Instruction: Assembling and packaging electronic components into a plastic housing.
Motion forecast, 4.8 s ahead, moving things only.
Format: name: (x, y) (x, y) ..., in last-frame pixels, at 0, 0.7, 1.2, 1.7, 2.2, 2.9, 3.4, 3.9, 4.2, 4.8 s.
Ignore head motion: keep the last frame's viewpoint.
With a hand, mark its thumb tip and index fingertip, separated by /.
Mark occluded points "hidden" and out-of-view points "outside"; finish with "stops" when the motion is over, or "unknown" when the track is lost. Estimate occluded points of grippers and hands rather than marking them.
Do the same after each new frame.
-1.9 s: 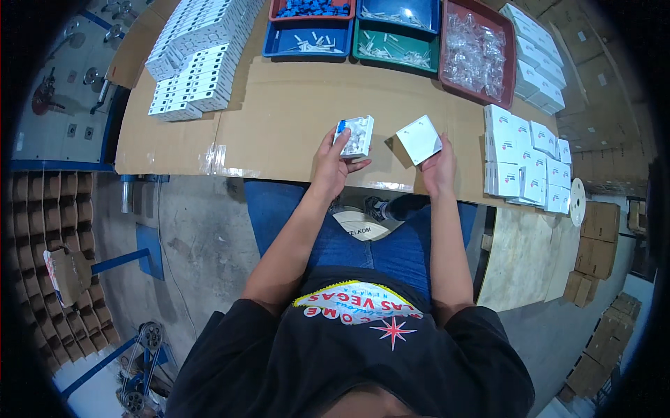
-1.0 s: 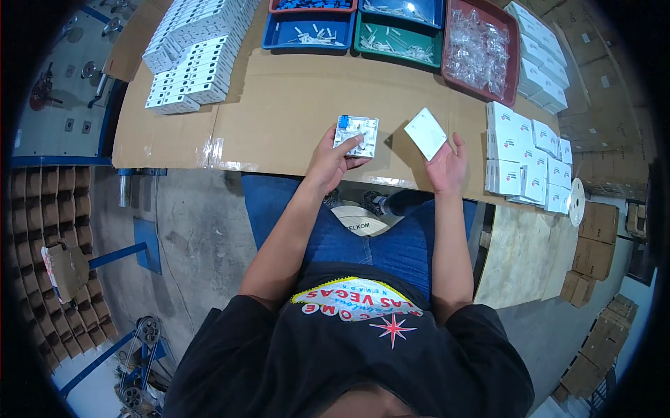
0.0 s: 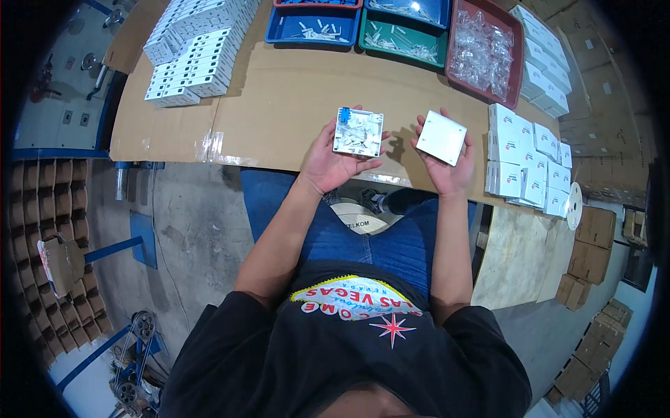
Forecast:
white plastic housing base with blue connector: (358, 133) (365, 140) (365, 138) (367, 139) (367, 138) (369, 138) (373, 149) stops
white plastic housing lid with logo: (441, 138) (380, 130) (379, 138) (380, 140) (380, 141) (380, 142) (378, 139) stops
left hand: (335, 116)/(364, 107) (351, 121)/(382, 125) (355, 121)/(385, 126) (357, 122)/(389, 129) (357, 121)/(389, 130) (361, 125)/(389, 132) (355, 119)/(387, 127) stops
right hand: (469, 131)/(440, 109) (372, 147)/(384, 105) (370, 162)/(378, 119) (371, 165)/(377, 121) unknown

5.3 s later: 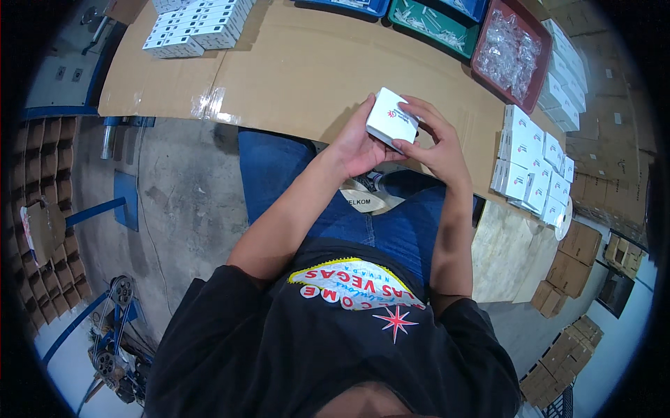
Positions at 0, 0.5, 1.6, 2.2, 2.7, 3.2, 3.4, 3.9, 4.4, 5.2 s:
white plastic housing base with blue connector: (387, 129) (386, 128) (399, 121) (425, 158) (426, 155) (430, 160) (428, 160) (431, 150) (422, 143) (425, 155)
white plastic housing lid with logo: (394, 117) (391, 119) (403, 133) (428, 165) (429, 162) (432, 167) (430, 169) (431, 158) (423, 152) (426, 163)
left hand: (371, 95)/(407, 109) (370, 95)/(405, 107) (397, 143)/(397, 122) (419, 179)/(429, 144) (418, 176)/(427, 142) (418, 180)/(433, 148) (418, 182)/(432, 149) (423, 170)/(423, 137) (415, 158)/(412, 143) (412, 168)/(414, 143)
right hand: (398, 143)/(400, 107) (397, 147)/(400, 110) (460, 108)/(424, 116) (487, 150)/(443, 143) (491, 149)/(445, 134) (497, 150)/(450, 146) (495, 148)/(450, 147) (492, 138)/(450, 142) (477, 131)/(436, 139) (486, 148)/(445, 148)

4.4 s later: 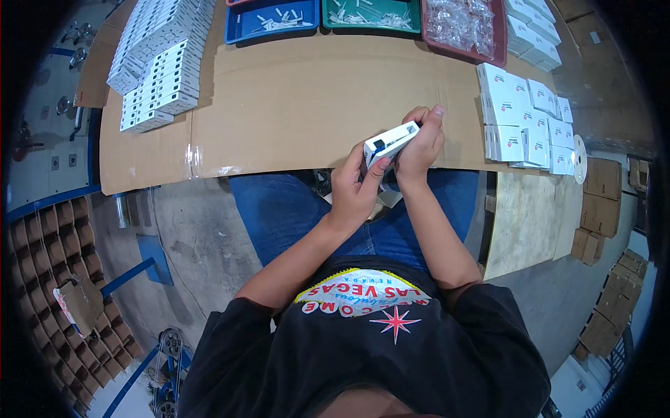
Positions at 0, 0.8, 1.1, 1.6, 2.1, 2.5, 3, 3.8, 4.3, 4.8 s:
white plastic housing base with blue connector: (390, 141) (393, 154) (393, 155) (392, 158) (397, 153) (403, 157) (400, 158) (389, 157) (393, 160) (391, 154)
white plastic housing lid with logo: (394, 149) (396, 161) (396, 164) (395, 166) (400, 163) (406, 166) (404, 167) (392, 167) (397, 169) (393, 161)
left hand: (386, 159)/(381, 144) (383, 172)/(379, 145) (383, 176)/(379, 148) (385, 179)/(379, 150) (397, 178)/(383, 143) (399, 181)/(391, 146) (393, 181)/(388, 149) (384, 181)/(375, 150) (388, 182)/(380, 152) (384, 173)/(379, 145)
right hand: (443, 108)/(406, 130) (454, 124)/(414, 139) (459, 128)/(415, 142) (457, 128)/(415, 141) (458, 123)/(418, 138) (471, 127)/(424, 138) (472, 131)/(422, 138) (463, 129)/(413, 143) (465, 129)/(419, 145) (459, 120)/(415, 139)

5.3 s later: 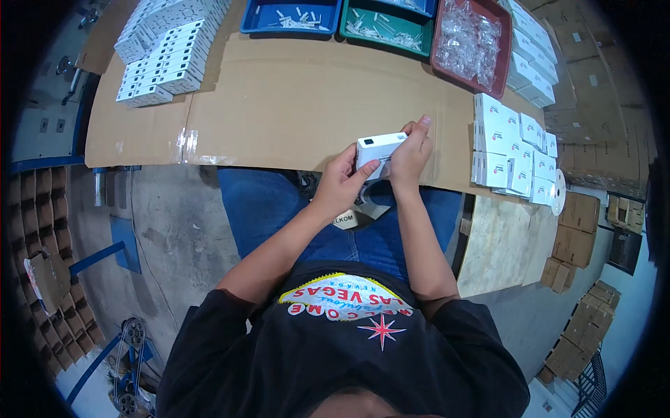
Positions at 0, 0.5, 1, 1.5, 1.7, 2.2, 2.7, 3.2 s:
white plastic housing base with blue connector: (380, 149) (382, 150) (374, 143) (371, 124) (355, 97) (203, 68) (177, 36) (174, 17)
white plastic housing lid with logo: (380, 160) (382, 159) (377, 152) (368, 130) (353, 103) (202, 75) (177, 40) (174, 22)
left hand: (378, 167)/(377, 146) (376, 163)/(379, 148) (367, 152)/(373, 143) (334, 136)/(358, 127) (346, 159)/(355, 168) (370, 181)/(363, 198) (374, 181)/(367, 200) (373, 194)/(366, 218)
right hand: (430, 117)/(401, 142) (427, 120)/(401, 142) (419, 118)/(398, 124) (368, 136)/(377, 119) (356, 110)/(361, 94) (216, 69)/(218, 51) (186, 38)/(187, 23) (182, 19)/(183, 6)

